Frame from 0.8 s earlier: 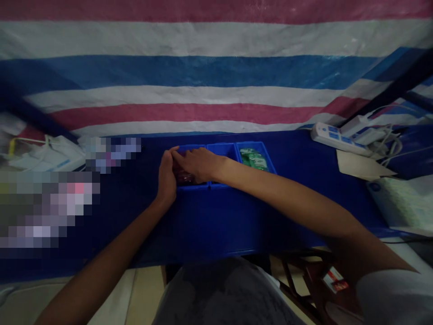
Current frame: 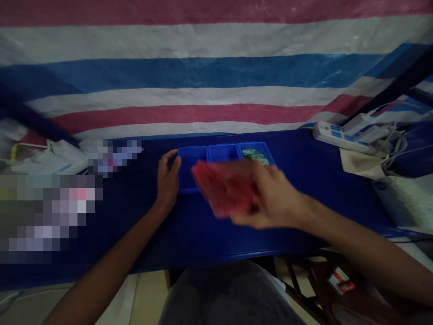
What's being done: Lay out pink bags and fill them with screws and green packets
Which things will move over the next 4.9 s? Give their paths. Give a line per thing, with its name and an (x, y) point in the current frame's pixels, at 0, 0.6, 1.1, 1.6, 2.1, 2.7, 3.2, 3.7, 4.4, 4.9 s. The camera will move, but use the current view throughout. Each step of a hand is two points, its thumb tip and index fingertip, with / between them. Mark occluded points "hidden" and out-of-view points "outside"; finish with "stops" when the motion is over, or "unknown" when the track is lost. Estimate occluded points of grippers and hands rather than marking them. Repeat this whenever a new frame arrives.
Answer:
stack of pink bags: (225, 188) (227, 217) (227, 217) (213, 215) (218, 214) (204, 220) (203, 217) (205, 214) (207, 214) (212, 212)
left hand: (177, 154)/(179, 151) (213, 191)/(218, 182) (218, 185)/(219, 178) (200, 225)/(199, 225) (213, 229)/(200, 204) (198, 218)/(195, 211) (193, 234)/(197, 214) (196, 238)/(203, 218) (206, 235)/(214, 220) (216, 235)/(219, 219)
right hand: (223, 202)/(214, 178) (245, 202)/(236, 180) (249, 185)/(242, 179) (219, 241)/(206, 205) (216, 243)/(226, 194) (212, 254)/(189, 208) (211, 244)/(192, 207) (213, 240)/(200, 205) (223, 235)/(206, 206) (226, 238)/(213, 202)

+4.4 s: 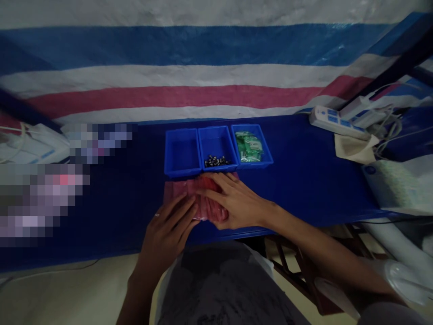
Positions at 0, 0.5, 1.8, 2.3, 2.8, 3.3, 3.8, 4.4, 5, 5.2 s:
stack of pink bags: (196, 200) (201, 198) (207, 197) (207, 197) (212, 197) (221, 193) stops
left hand: (194, 220)/(202, 205) (204, 219)/(207, 204) (222, 215)/(225, 208) (224, 220)/(221, 203) (235, 216)/(237, 204) (239, 212)/(241, 201) (244, 210)/(247, 198) (254, 211)/(251, 196) (253, 208)/(254, 200) (256, 210)/(257, 196)
right hand: (212, 219)/(195, 192) (215, 221)/(202, 188) (231, 222)/(222, 183) (230, 229)/(221, 185) (252, 229)/(243, 181) (264, 216)/(280, 175) (277, 197)/(266, 182) (270, 202)/(260, 187) (279, 204)/(267, 191) (281, 204)/(271, 189)

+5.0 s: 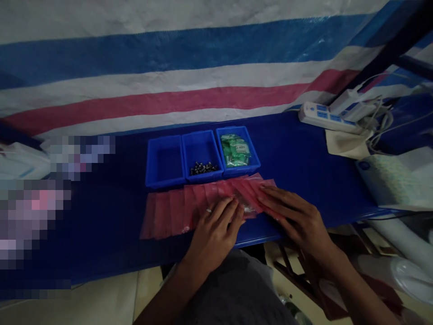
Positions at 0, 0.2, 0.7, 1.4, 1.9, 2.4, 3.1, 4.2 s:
left hand: (241, 218)/(242, 208) (245, 220)/(245, 204) (255, 221)/(253, 205) (232, 216)/(239, 204) (203, 223)/(203, 206) (176, 231)/(178, 213) (176, 220)/(180, 201) (190, 180)/(192, 171)
right hand: (269, 212)/(256, 199) (271, 211)/(259, 197) (277, 206)/(265, 190) (245, 213)/(239, 197) (237, 214)/(228, 197) (205, 226)/(200, 210) (251, 207)/(238, 194) (176, 180)/(199, 176)

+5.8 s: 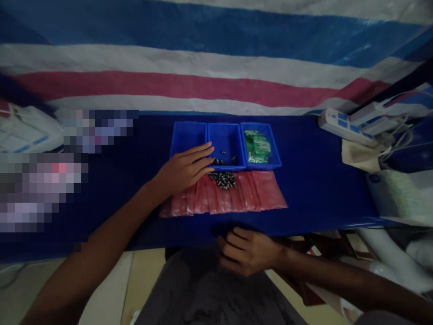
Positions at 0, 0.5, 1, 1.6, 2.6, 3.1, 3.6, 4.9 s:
handful of black screws: (224, 161) (224, 161) (224, 161) (216, 155) (212, 161) (244, 153) (226, 181) hidden

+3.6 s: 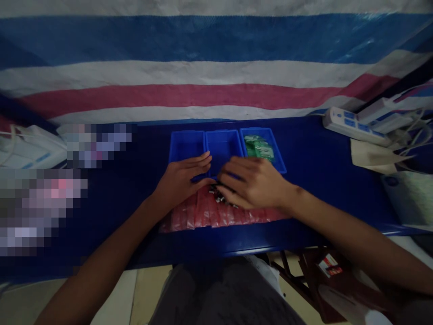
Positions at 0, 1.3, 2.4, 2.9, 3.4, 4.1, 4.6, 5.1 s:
bunch of green packets: (259, 148) (259, 148) (258, 158) (254, 152) (199, 221) (202, 204) (215, 201) (223, 202)
left hand: (215, 179)/(215, 168) (213, 181)/(215, 165) (212, 182)/(215, 171) (215, 182)/(216, 172) (182, 212)/(193, 193) (189, 227)/(195, 206) (202, 221)/(207, 200) (198, 221)/(210, 211)
right hand: (215, 186)/(221, 182) (199, 173)/(218, 189) (244, 153)/(238, 142) (250, 157)/(245, 142) (190, 225)/(186, 225) (218, 205)/(209, 200) (235, 222)/(226, 202) (254, 166)/(240, 149)

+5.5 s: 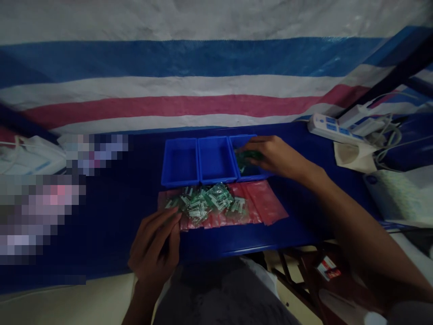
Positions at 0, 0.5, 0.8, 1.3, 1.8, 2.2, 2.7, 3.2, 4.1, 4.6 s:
bunch of green packets: (210, 201) (202, 208) (207, 203) (199, 201) (198, 201) (197, 202) (199, 202) (198, 201) (194, 202) (193, 200)
bunch of green packets: (250, 156) (226, 207) (238, 197) (233, 197) (232, 197) (234, 198) (233, 198) (233, 198) (229, 201) (227, 193)
single green packet: hidden hidden hidden hidden hidden (239, 189) (246, 189) (256, 181) (257, 187) (258, 190)
left hand: (175, 222)/(188, 215) (193, 210)/(204, 202) (182, 204)/(197, 195) (211, 220)/(222, 211) (213, 219)/(224, 211) (215, 223)/(228, 217) (231, 231)/(244, 221) (230, 231)/(242, 222) (222, 225)/(232, 217) (207, 236)/(220, 223)
right hand: (247, 157)/(236, 154) (218, 221)/(209, 221) (234, 204)/(226, 203) (245, 203)/(240, 204) (246, 208)/(236, 202) (252, 203)/(244, 199) (264, 194)/(252, 193) (273, 193)/(260, 188) (237, 203)/(232, 203) (221, 211)/(216, 208)

